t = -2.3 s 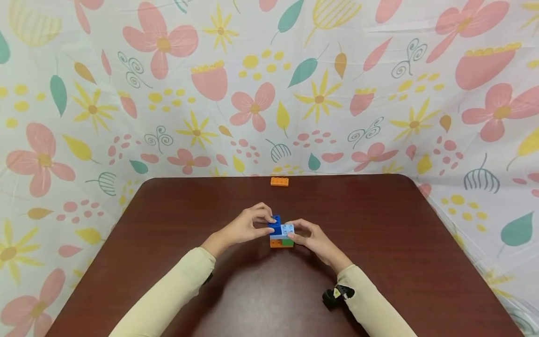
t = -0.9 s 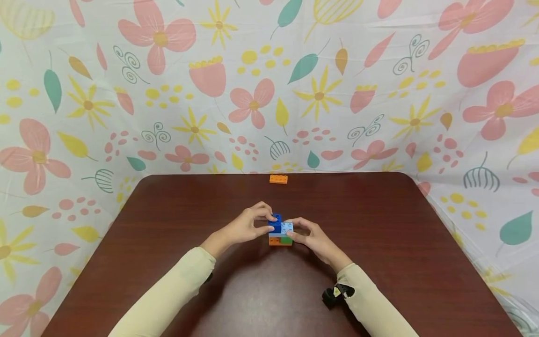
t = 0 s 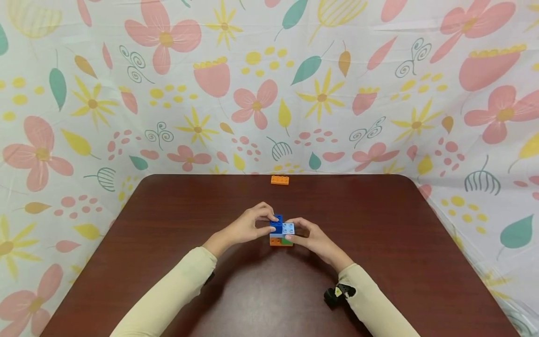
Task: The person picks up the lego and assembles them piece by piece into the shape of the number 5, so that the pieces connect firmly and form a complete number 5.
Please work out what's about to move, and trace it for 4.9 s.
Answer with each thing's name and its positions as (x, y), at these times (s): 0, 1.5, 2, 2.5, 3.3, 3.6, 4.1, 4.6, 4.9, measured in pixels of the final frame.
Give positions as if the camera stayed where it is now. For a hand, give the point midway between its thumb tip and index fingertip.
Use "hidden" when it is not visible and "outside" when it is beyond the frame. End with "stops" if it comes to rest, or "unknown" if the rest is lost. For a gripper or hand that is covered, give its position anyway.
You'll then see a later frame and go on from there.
right hand: (295, 230) (291, 229) (292, 229) (295, 228) (302, 185) (306, 177) (300, 169) (296, 173) (292, 177)

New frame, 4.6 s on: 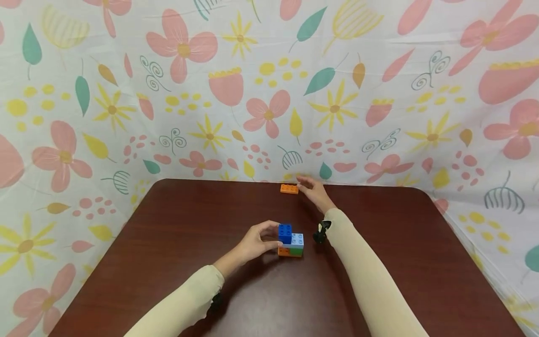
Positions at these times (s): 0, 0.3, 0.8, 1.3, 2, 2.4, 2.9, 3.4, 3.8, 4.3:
flat orange lego plate: (289, 189) (289, 189) (289, 189) (290, 191) (292, 195) (293, 195) (293, 194) (296, 194) (298, 195) (302, 197)
right hand: (306, 182) (302, 185) (300, 191) (301, 193) (303, 197) (303, 197) (304, 196) (307, 196) (308, 197) (312, 199)

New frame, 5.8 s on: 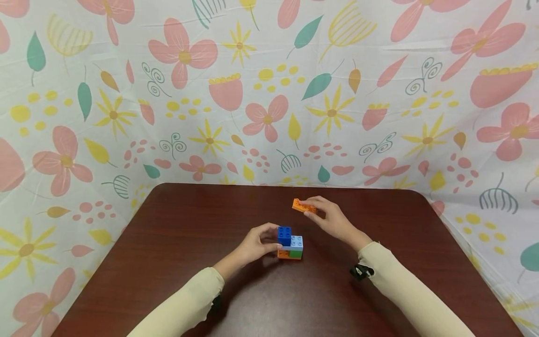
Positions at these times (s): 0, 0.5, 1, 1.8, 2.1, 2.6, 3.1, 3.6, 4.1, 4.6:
flat orange lego plate: (304, 207) (302, 216) (296, 226) (292, 230) stops
right hand: (311, 209) (310, 220) (303, 231) (300, 236) stops

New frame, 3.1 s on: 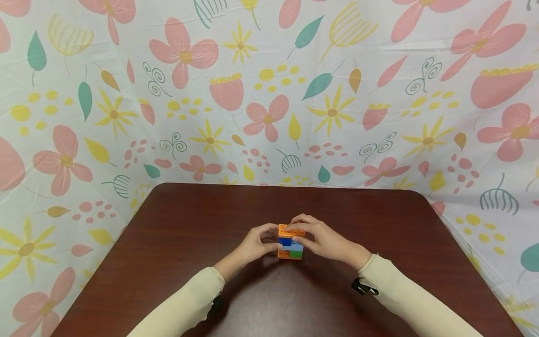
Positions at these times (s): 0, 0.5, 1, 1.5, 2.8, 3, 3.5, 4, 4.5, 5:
left hand: (292, 238) (291, 237) (292, 238) (291, 238) (292, 235) (292, 232) (291, 229) (293, 231) (292, 230) (293, 224)
right hand: (298, 237) (298, 237) (297, 238) (298, 238) (309, 230) (311, 232) (309, 237) (307, 244) (306, 244) (308, 239)

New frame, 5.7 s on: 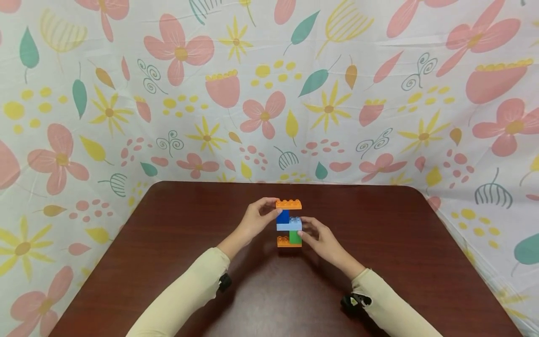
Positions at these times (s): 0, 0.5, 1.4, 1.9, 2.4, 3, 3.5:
blue, green and orange lego stack: (289, 227) (288, 221) stops

